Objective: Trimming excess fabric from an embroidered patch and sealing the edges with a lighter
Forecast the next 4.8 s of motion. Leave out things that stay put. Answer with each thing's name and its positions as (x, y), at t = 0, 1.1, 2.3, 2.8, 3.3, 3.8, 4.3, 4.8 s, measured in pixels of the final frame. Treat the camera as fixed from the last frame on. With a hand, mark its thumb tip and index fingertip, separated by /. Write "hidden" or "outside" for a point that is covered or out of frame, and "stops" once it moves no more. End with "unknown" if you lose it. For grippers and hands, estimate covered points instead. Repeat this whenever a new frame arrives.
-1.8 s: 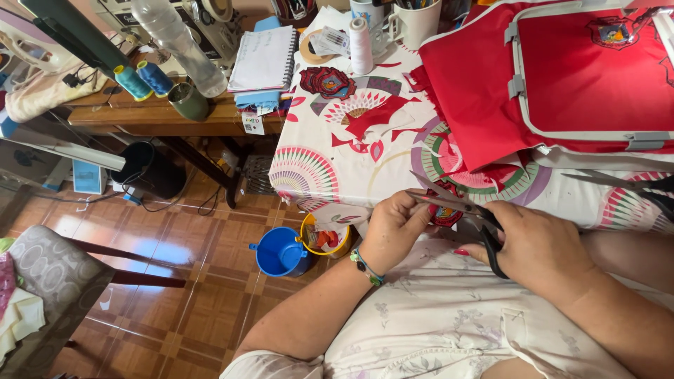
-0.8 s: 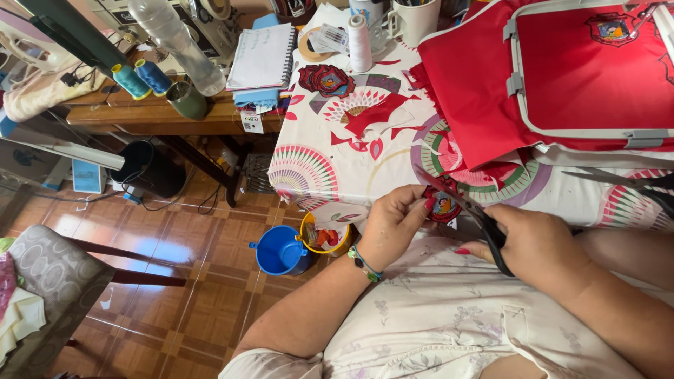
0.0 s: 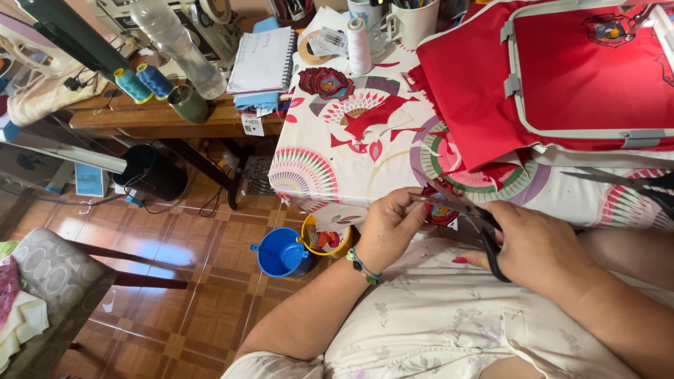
red embroidered shield patch: (440, 207) (443, 214) (406, 178) (404, 177) (397, 171) (399, 170) (409, 169) (405, 168)
black-handled scissors: (470, 213) (466, 211) (473, 238) (466, 240) (462, 239) (459, 239) stops
left hand: (426, 205)/(436, 198) (430, 207)/(429, 220) (392, 181)/(396, 180) (389, 178)/(403, 165) (381, 172)/(395, 163) (382, 175)/(396, 161) (391, 179)/(404, 161) (390, 182)/(399, 175)
right hand: (467, 263)/(485, 213) (454, 254)/(483, 211) (490, 272)/(463, 261) (484, 271)/(463, 268) (481, 273)/(464, 270) (479, 272)/(461, 269) (473, 269)/(457, 265) (471, 268)/(459, 264)

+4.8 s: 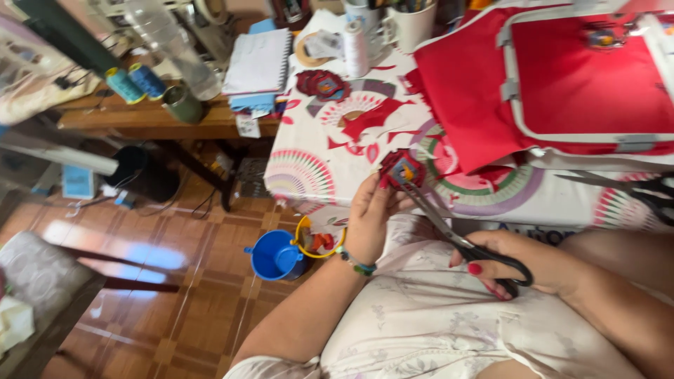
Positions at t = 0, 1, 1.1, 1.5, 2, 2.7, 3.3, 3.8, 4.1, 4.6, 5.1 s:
red embroidered shield patch: (402, 169) (396, 173) (397, 173) (402, 175) (405, 175) (407, 176) (421, 185) (422, 185) (414, 181) (346, 149) (312, 145)
black-handled scissors: (453, 237) (451, 236) (452, 236) (457, 237) (457, 235) (468, 223) (464, 214) (463, 214) (474, 208) (452, 195) (367, 164)
left hand: (387, 183)/(396, 176) (392, 180)/(392, 180) (392, 179)/(395, 178) (397, 181)/(400, 177) (400, 187)/(407, 181) (401, 188)/(407, 185) (411, 205)/(407, 166) (410, 205)/(408, 167) (406, 198)/(402, 166) (343, 169)/(342, 160) (306, 162)/(307, 161)
right hand: (467, 269)/(454, 265) (462, 275)/(457, 267) (462, 275)/(457, 268) (468, 271)/(455, 263) (477, 268)/(454, 262) (478, 263)/(460, 246) (458, 259)/(478, 207) (465, 256)/(482, 213) (463, 244)/(483, 209) (454, 243)/(463, 195) (386, 189)/(386, 167)

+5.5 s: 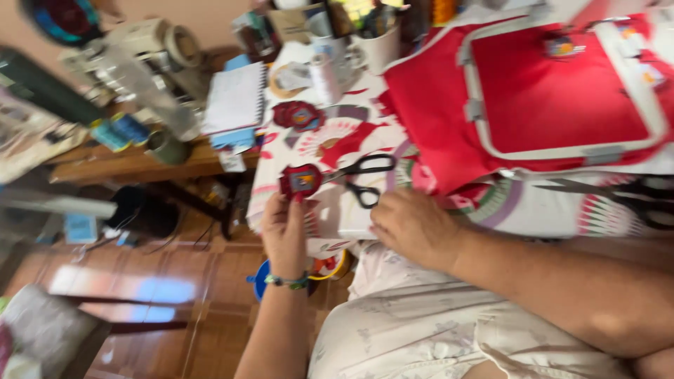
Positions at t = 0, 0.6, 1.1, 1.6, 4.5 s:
red embroidered shield patch: (301, 181) (359, 170) (381, 165) stops
left hand: (295, 199)/(294, 197) (353, 183)/(357, 188) (372, 179)/(374, 176) (374, 176)/(380, 179) (373, 179)/(375, 185)
right hand: (374, 229)/(381, 227) (525, 261)/(514, 256) outside/(673, 216) outside outside

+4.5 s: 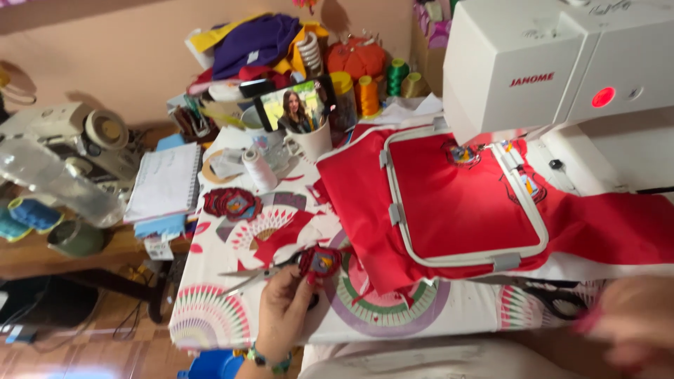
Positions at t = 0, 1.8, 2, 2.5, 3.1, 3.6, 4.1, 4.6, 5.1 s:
purple lighter: hidden hidden (456, 334) (457, 332) (455, 330) (454, 332) (446, 334) (442, 337) (435, 335)
right hand: (602, 354)/(581, 332) (433, 366)/(415, 364) (430, 364)/(418, 360) (428, 360)/(416, 355) (426, 358)/(413, 353) (421, 353)/(412, 353) (424, 350)/(412, 355) (425, 352)/(419, 357) (413, 355)/(409, 351)

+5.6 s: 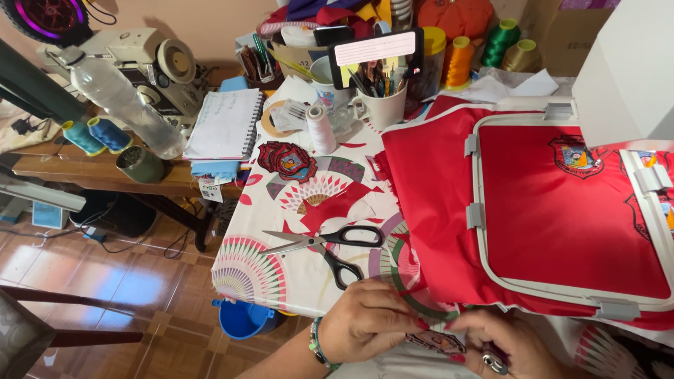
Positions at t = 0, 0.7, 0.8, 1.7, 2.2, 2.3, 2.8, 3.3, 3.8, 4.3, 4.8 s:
red embroidered shield patch: (435, 340) (433, 335) (434, 334) (387, 274) (416, 308) (416, 321) (429, 373) (426, 356) (426, 342) (424, 345) outside
purple lighter: (494, 360) (488, 358) (490, 359) (458, 336) (462, 358) (463, 367) outside outside outside outside (456, 376)
left hand: (409, 336)/(425, 326) (412, 332)/(416, 320) (413, 330)/(419, 318) (367, 288)/(364, 289) (395, 327)/(391, 320) (397, 340)/(391, 334) outside (403, 372)/(398, 367) (403, 353)/(398, 353) (402, 358)/(396, 358) outside
right hand: (465, 355)/(456, 331) (460, 349)/(459, 342) (458, 349)/(459, 341) (460, 355)/(439, 320) (473, 331)/(438, 350) (471, 335)/(439, 363) (461, 355)/outside (465, 346)/(444, 378) (463, 352)/outside (463, 356)/outside (451, 351)/(437, 365)

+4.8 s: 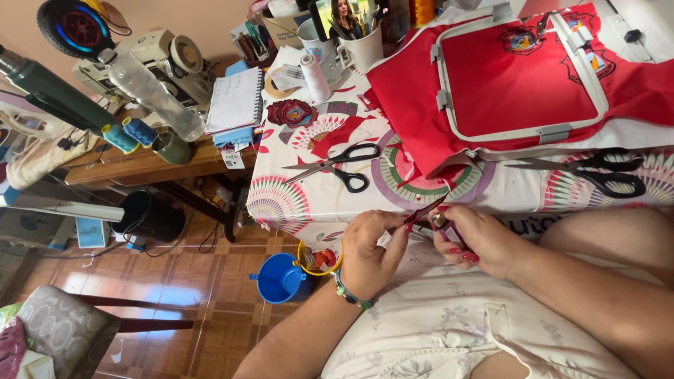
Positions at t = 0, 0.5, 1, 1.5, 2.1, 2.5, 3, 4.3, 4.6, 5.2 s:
red embroidered shield patch: (423, 212) (425, 216) (427, 215) (428, 215) (423, 213) (427, 227) (429, 200) (421, 215) stops
purple lighter: (450, 231) (451, 227) (456, 221) (458, 224) (455, 230) (473, 216) (461, 208) (450, 229) stops
left hand: (408, 226)/(405, 222) (409, 225)/(407, 223) (408, 226)/(406, 224) (409, 227)/(408, 225) (409, 226)/(407, 223) (410, 233)/(406, 230) (423, 229)/(421, 216) (411, 227)/(408, 224) stops
right hand: (442, 212)/(434, 228) (441, 201)/(450, 239) (450, 199)/(456, 232) (453, 204)/(458, 236) (447, 201)/(437, 226) (444, 223)/(447, 213) (428, 215)/(440, 219) (440, 209)/(456, 244) (439, 211)/(456, 243) (445, 208)/(457, 238)

